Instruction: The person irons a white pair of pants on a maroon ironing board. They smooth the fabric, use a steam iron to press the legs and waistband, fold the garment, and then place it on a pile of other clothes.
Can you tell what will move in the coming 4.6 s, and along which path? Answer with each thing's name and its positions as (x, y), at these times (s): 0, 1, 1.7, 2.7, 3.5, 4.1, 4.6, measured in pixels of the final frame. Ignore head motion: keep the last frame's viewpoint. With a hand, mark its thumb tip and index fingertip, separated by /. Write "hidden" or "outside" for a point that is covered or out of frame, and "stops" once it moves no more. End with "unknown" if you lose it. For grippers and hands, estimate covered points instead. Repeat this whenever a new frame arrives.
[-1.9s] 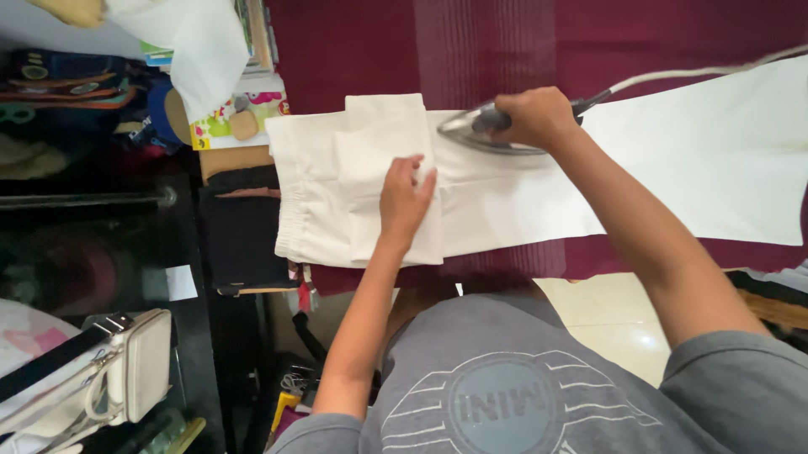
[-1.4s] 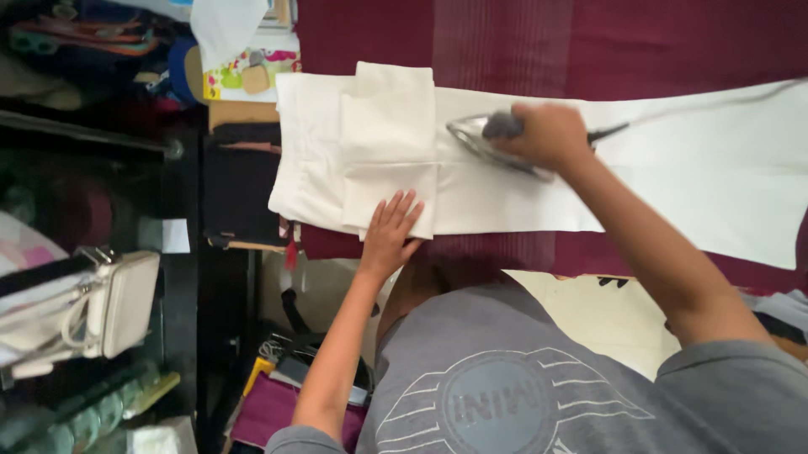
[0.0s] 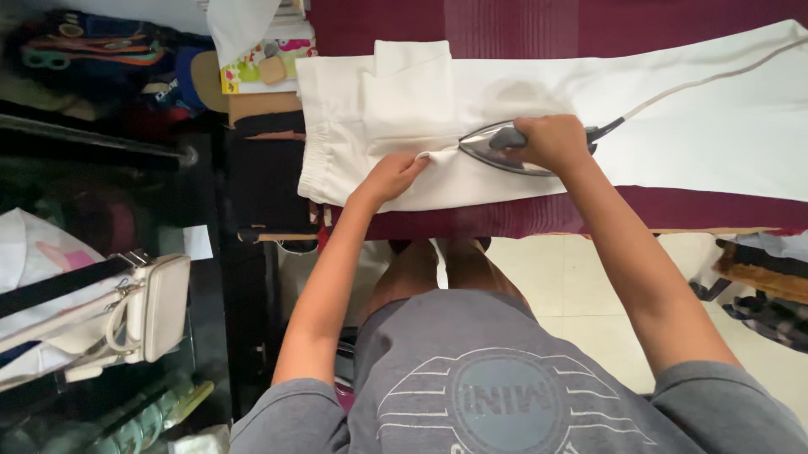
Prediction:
silver and gray steam iron: (518, 146) (508, 149) (519, 152) (490, 195) (621, 149) (599, 190) (614, 102)
white pants: (537, 124) (531, 118) (528, 126) (526, 132) (554, 143) stops
left hand: (427, 159)/(421, 168) (431, 160)/(426, 169) (428, 158)/(420, 170) (428, 162)/(427, 165) (458, 184)/(449, 186) (501, 167)/(490, 132) (505, 152)/(500, 127)
right hand: (503, 152)/(525, 139) (492, 149)/(507, 141) (505, 156)/(531, 146) (477, 208)/(491, 191) (605, 155)/(620, 139) (573, 202)/(592, 191) (601, 104)/(623, 88)

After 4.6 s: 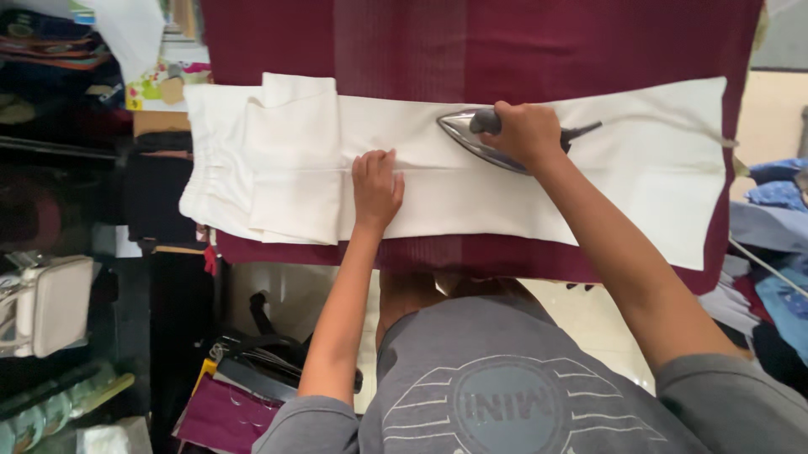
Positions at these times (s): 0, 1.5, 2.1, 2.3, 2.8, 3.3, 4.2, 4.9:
silver and gray steam iron: (495, 136) (491, 116) (575, 135) (587, 136) (563, 172) (708, 198) (728, 210) (785, 222)
left hand: (400, 176)/(393, 152) (406, 187)/(394, 154) (452, 164)/(437, 128) (453, 167)/(439, 130) (445, 162)/(437, 129) (444, 163)/(433, 130) (444, 165)/(433, 132) (454, 161)/(443, 130)
right hand: (483, 137)/(502, 124) (483, 120)/(501, 104) (545, 146)/(569, 130) (565, 148)/(583, 130) (526, 182)/(535, 165) (655, 200)/(685, 194) (667, 217)/(689, 206) (723, 205)/(751, 212)

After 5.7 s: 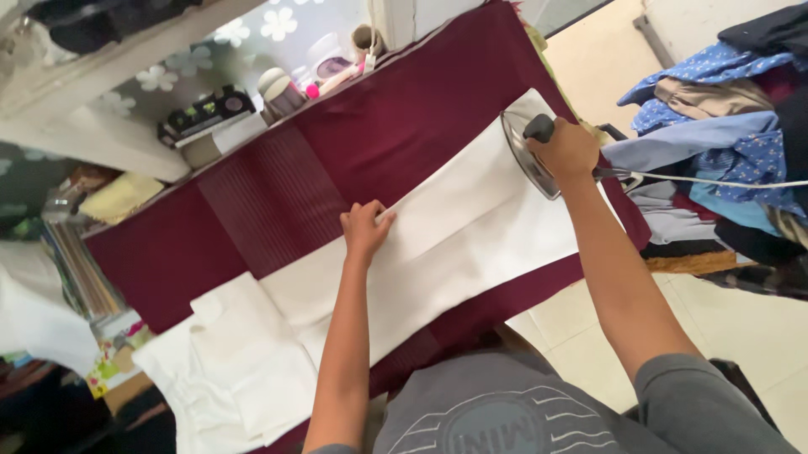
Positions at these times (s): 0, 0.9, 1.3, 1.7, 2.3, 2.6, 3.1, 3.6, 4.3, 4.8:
silver and gray steam iron: (537, 149) (567, 126) (505, 82) (442, 95) (417, 150) stops
white pants: (385, 265) (386, 277) (382, 308) (382, 308) (382, 308) (376, 314) (385, 313) (391, 286) (399, 299) (411, 284)
left hand: (394, 216)/(385, 220) (394, 221)/(384, 218) (455, 248)/(430, 224) (445, 256)/(415, 243) (291, 417)/(258, 433) (246, 418)/(220, 428) (338, 378)/(311, 360) (318, 399)/(307, 390) (327, 388)/(300, 366) (371, 387)/(365, 366)
right hand: (525, 143)/(551, 135) (556, 128)/(580, 114) (513, 64)/(525, 65) (475, 61)/(462, 61) (411, 241)/(410, 239) (331, 368)/(329, 363) (357, 329)/(350, 340) (379, 334)/(385, 312) (336, 375)/(342, 359) (473, 255)/(472, 256)

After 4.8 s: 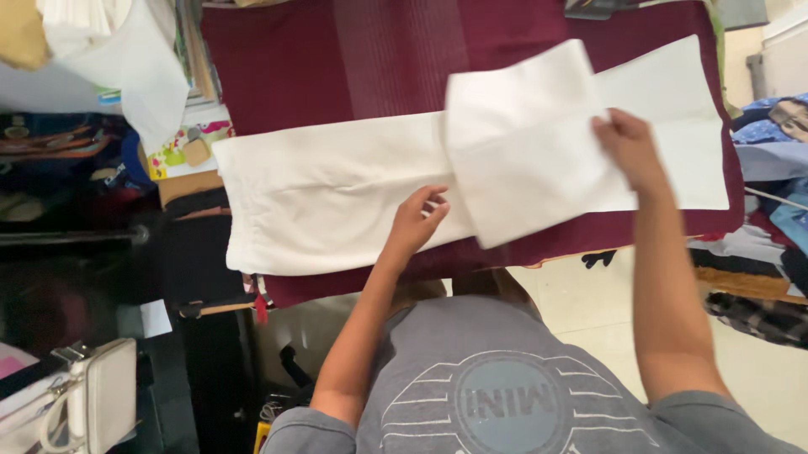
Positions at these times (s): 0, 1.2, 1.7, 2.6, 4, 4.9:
silver and gray steam iron: (596, 8) (596, 8) (596, 8) (596, 8) (596, 8) outside
white pants: (480, 170) (484, 177) (465, 175) (497, 169) (465, 185) (465, 185)
left hand: (447, 207)/(447, 189) (574, 37)/(571, 53) (670, 55)/(662, 73) (539, 215)/(538, 202) (559, 195)/(553, 193) (564, 229)/(553, 191)
right hand: (596, 127)/(591, 130) (654, 195)/(653, 177) (690, 206)/(692, 193) (715, 192)/(723, 187) (720, 163)/(754, 145) outside

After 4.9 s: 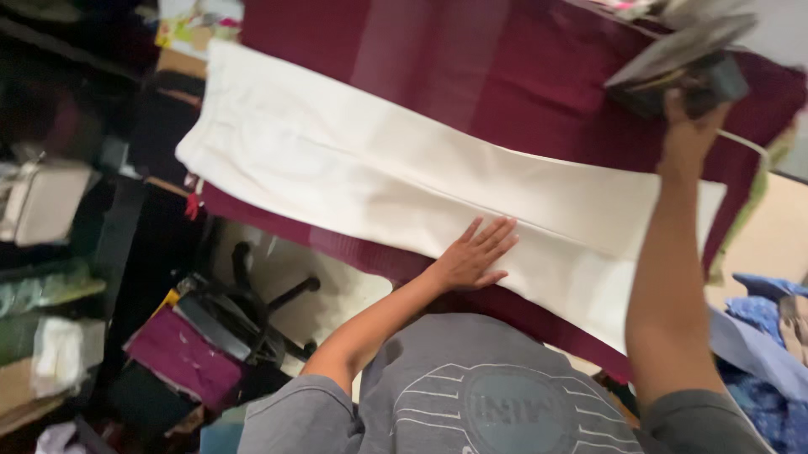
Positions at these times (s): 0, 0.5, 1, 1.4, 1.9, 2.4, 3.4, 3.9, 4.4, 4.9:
silver and gray steam iron: (682, 73) (422, 93) (271, 95) (270, 68) (287, 82) (391, 126) (351, 99) (340, 101) (340, 96) (350, 93)
left hand: (507, 273)/(516, 234) (314, 194)/(309, 182) (316, 151)/(289, 115) (309, 145)/(278, 111) (308, 140)/(283, 106) (328, 105)/(316, 66) (319, 103)/(308, 65) (321, 105)/(308, 67) (315, 100)/(311, 65) (315, 100)/(311, 65)
right hand: (670, 94)/(715, 72) (488, 80)/(513, 73) (320, 105)/(332, 88) (319, 89)/(336, 75) (338, 92)/(353, 77) (421, 148)/(446, 140) (381, 116)/(400, 107) (373, 118)/(394, 106) (374, 115)/(393, 104) (379, 110)/(401, 99)

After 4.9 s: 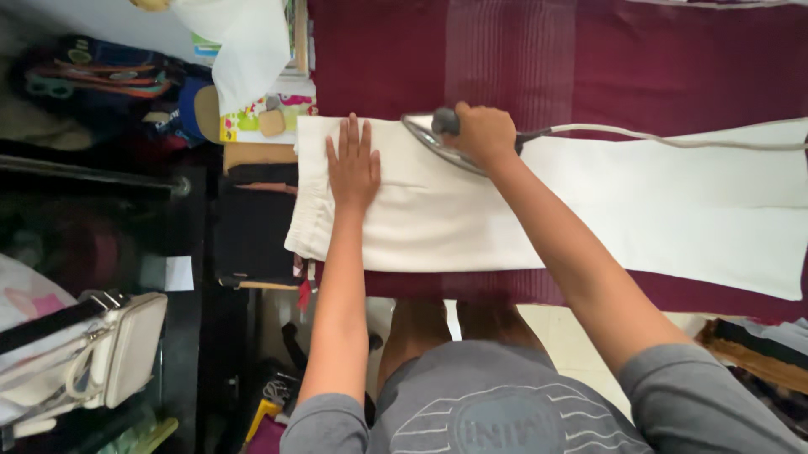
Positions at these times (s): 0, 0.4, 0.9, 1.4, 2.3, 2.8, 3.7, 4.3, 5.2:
silver and gray steam iron: (454, 139) (537, 167) (513, 144) (478, 133) (425, 221) (498, 236) (529, 246) (404, 249) (386, 253)
left hand: (376, 152)/(365, 120) (389, 153)/(361, 116) (450, 193)/(424, 161) (386, 218)/(363, 199) (335, 207)/(329, 211) (319, 205)/(320, 208) (323, 221)/(323, 207) (316, 223)/(316, 207) (313, 223)/(311, 208)
right hand: (446, 141)/(465, 123) (524, 174)/(540, 154) (501, 143)/(522, 130) (467, 132)/(484, 116) (418, 224)/(431, 207) (486, 240)/(508, 227) (514, 252)/(540, 245) (393, 260)/(408, 241) (375, 266)/(389, 246)

